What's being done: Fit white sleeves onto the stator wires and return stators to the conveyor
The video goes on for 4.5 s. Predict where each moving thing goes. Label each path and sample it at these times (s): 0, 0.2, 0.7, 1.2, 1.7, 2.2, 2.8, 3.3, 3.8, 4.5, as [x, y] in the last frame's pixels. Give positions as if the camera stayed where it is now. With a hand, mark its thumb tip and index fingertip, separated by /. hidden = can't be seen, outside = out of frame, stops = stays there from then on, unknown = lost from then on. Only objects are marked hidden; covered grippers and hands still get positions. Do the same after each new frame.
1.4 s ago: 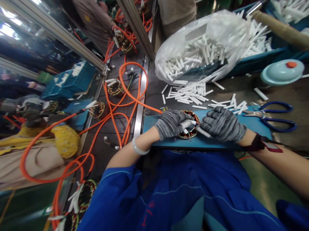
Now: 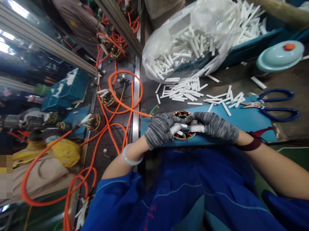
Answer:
copper-wound stator with orange cable: [183, 125] [183, 125] [184, 125] [185, 125] [186, 127] [188, 126] [177, 118] [174, 121] stops
white sleeve: hidden hidden hidden hidden hidden hidden hidden hidden [209, 108] [193, 131]
left hand: [180, 124]/[182, 121] [188, 130]/[186, 123] [190, 119]/[188, 104] [182, 131]/[190, 122] [183, 131]/[186, 130] [196, 132]/[198, 119] [176, 130]/[175, 115] [182, 131]/[180, 119] [180, 130]/[182, 130] [178, 131]/[180, 128]
right hand: [187, 128]/[184, 122] [188, 128]/[186, 119] [204, 135]/[198, 132] [188, 135]/[183, 126] [187, 132]/[187, 131] [203, 134]/[202, 131] [178, 143]/[187, 135] [187, 127]/[188, 140] [208, 109]/[205, 109] [196, 132]/[190, 132]

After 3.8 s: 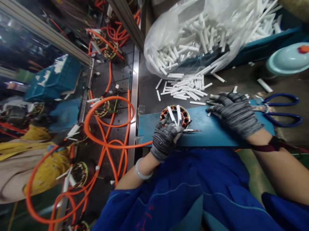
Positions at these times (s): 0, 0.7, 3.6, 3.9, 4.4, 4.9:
copper-wound stator with orange cable: [174, 119] [175, 119] [100, 68] stops
white sleeve: [212, 109] [194, 132] hidden hidden hidden hidden
right hand: [212, 109]/[208, 109] [198, 133]/[191, 133] [209, 133]/[200, 130] [194, 137]/[189, 129] [189, 124]/[178, 120] [189, 128]/[179, 122]

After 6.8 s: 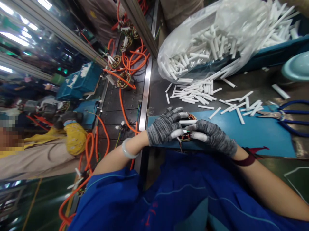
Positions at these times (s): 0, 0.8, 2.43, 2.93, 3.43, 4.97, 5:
copper-wound stator with orange cable: [186, 127] [188, 128] [183, 117] [184, 118] [138, 126] hidden hidden
white sleeve: [215, 113] [215, 113] [193, 128] [194, 127] hidden hidden hidden
left hand: [184, 131]/[192, 124] [194, 134]/[195, 125] [185, 134]/[191, 124] [191, 133]/[195, 124] [141, 129]/[136, 117] unknown
right hand: [190, 133]/[184, 130] [197, 131]/[195, 125] [203, 131]/[198, 127] [199, 134]/[192, 126] [215, 139]/[209, 133] [212, 136]/[204, 133] [212, 136]/[204, 133]

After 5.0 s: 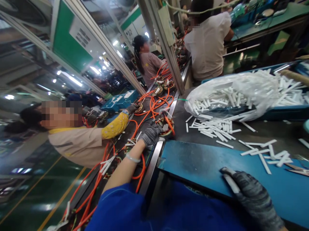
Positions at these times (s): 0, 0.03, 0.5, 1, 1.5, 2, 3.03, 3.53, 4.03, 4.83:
right hand: [233, 176]/[223, 171] [232, 176]/[223, 171] [233, 174]/[227, 167] [209, 145]/[208, 148] [222, 164]/[235, 180] [219, 167]/[229, 183] [203, 164]/[203, 161] [205, 164]/[205, 165] [220, 167]/[217, 152] [213, 169]/[205, 162]

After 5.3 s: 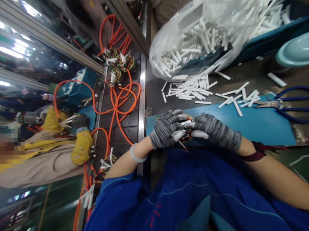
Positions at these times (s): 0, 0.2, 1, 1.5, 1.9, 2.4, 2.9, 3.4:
copper-wound stator with orange cable: [183, 128] [182, 128] [186, 129] [183, 129] [183, 126] [175, 122] stops
white sleeve: [224, 103] [224, 103] [224, 103] [224, 103] [224, 103] [224, 103] [214, 112] [205, 121]
left hand: [183, 132]/[187, 127] [182, 132]/[183, 131] [198, 130]/[197, 126] [175, 142]/[179, 126] [181, 137]/[181, 125] [182, 132]/[180, 121] [184, 132]/[182, 125] [185, 132]/[182, 125]
right hand: [189, 133]/[183, 128] [186, 132]/[186, 131] [200, 128]/[199, 117] [192, 130]/[192, 128] [206, 122]/[202, 119] [189, 121]/[194, 132] unknown

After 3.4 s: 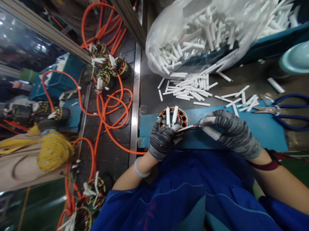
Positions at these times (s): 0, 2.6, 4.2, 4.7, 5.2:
copper-wound stator with orange cable: [173, 122] [83, 83] stops
copper-wound stator with orange cable: [96, 189] [96, 160] [168, 120] [169, 126] [171, 137]
left hand: [181, 134]/[179, 127] [107, 158]/[88, 156] [164, 130]/[171, 119] [177, 119]/[172, 122] [175, 131]/[171, 126]

